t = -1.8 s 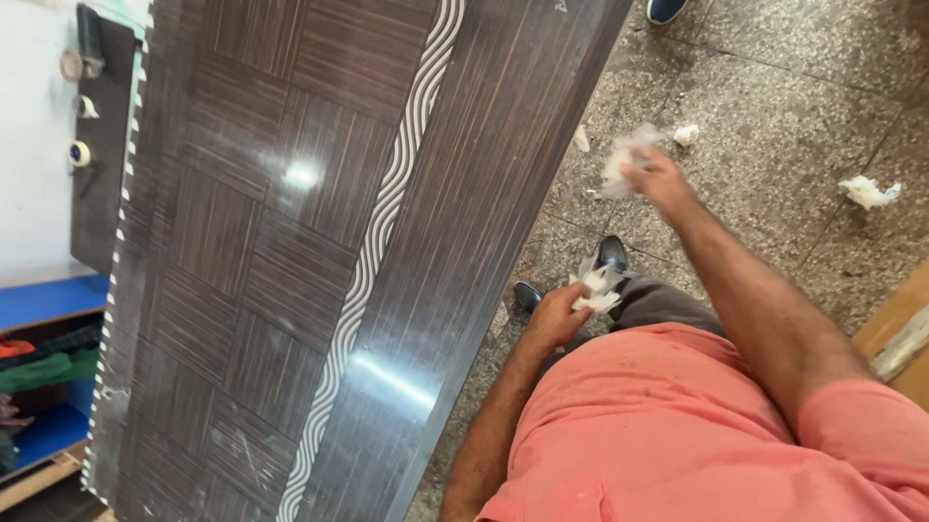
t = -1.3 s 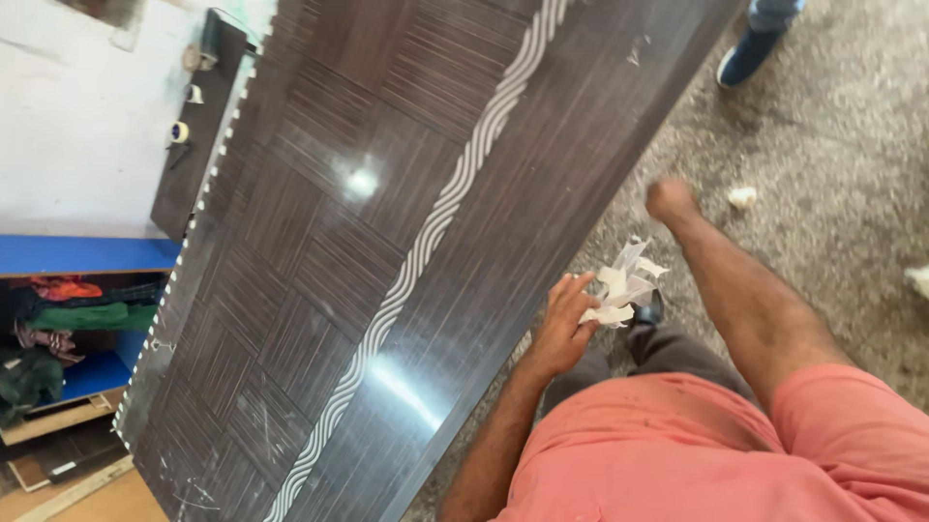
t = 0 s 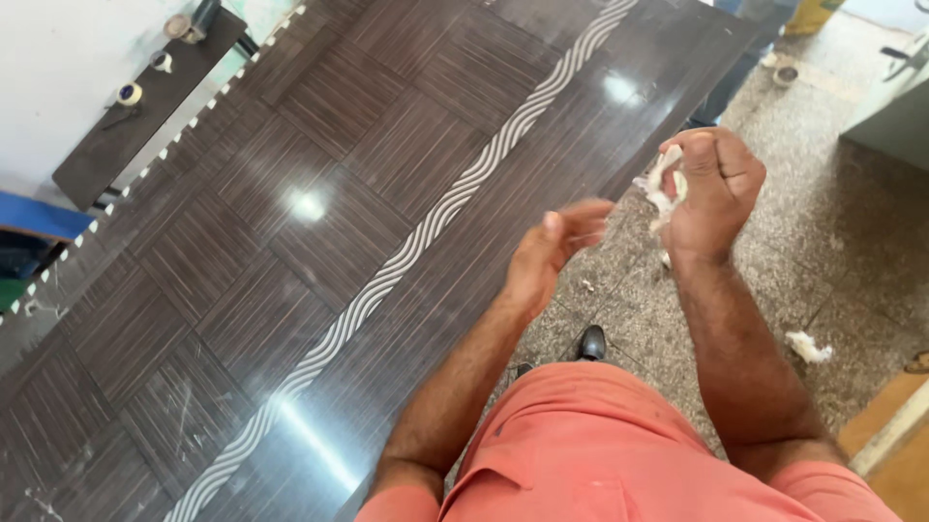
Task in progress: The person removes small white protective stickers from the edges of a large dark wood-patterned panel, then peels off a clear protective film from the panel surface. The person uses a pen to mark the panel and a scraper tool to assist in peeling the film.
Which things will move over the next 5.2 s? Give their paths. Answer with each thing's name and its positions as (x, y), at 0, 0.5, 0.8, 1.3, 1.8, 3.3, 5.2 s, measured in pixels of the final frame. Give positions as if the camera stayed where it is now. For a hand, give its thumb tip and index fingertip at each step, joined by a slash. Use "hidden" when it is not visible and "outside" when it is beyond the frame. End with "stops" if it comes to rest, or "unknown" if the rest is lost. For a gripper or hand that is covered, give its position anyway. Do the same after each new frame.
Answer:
large dark wood-patterned panel with wavy stripe: (345, 268) (345, 268) (345, 268) (345, 268) (345, 268) (158, 449) (55, 399)
crumpled wad of white tape and film: (665, 186) (531, 226) (601, 258) hidden hidden hidden hidden
left hand: (562, 215)/(607, 198) (522, 195)/(525, 158) (571, 228)/(605, 140) (609, 245)/(606, 233) (529, 325)/(489, 280) outside (11, 395)/(27, 386)
right hand: (686, 134)/(658, 150) (612, 208)/(602, 182) (600, 267)/(602, 238) (770, 271)/(770, 246) (581, 321)/(563, 283) outside unknown

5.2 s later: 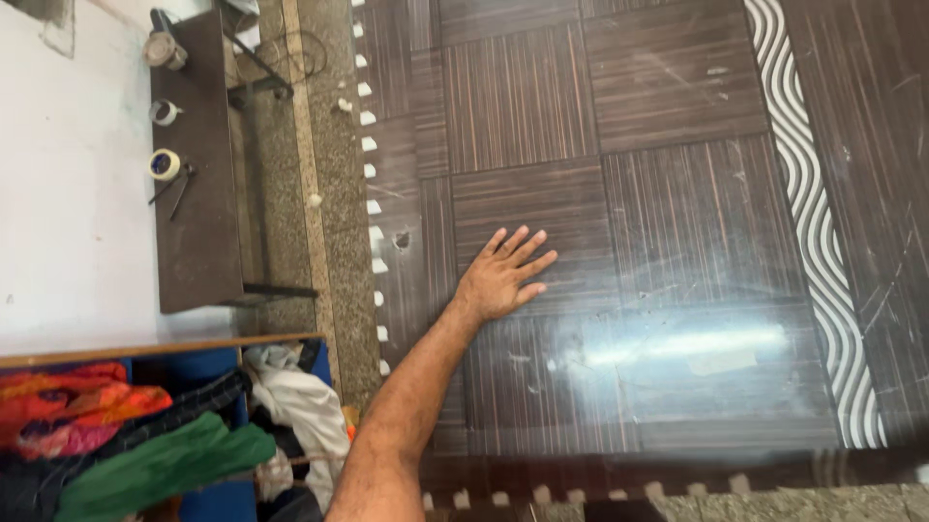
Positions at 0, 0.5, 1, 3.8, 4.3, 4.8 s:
large dark wood-patterned panel with wavy stripe: (690, 94) (606, 228) (584, 123) outside outside outside
left hand: (546, 291)/(555, 256) (435, 315)/(456, 287) (410, 263)/(430, 239) (226, 83)/(234, 61) (212, 70)/(217, 44) outside

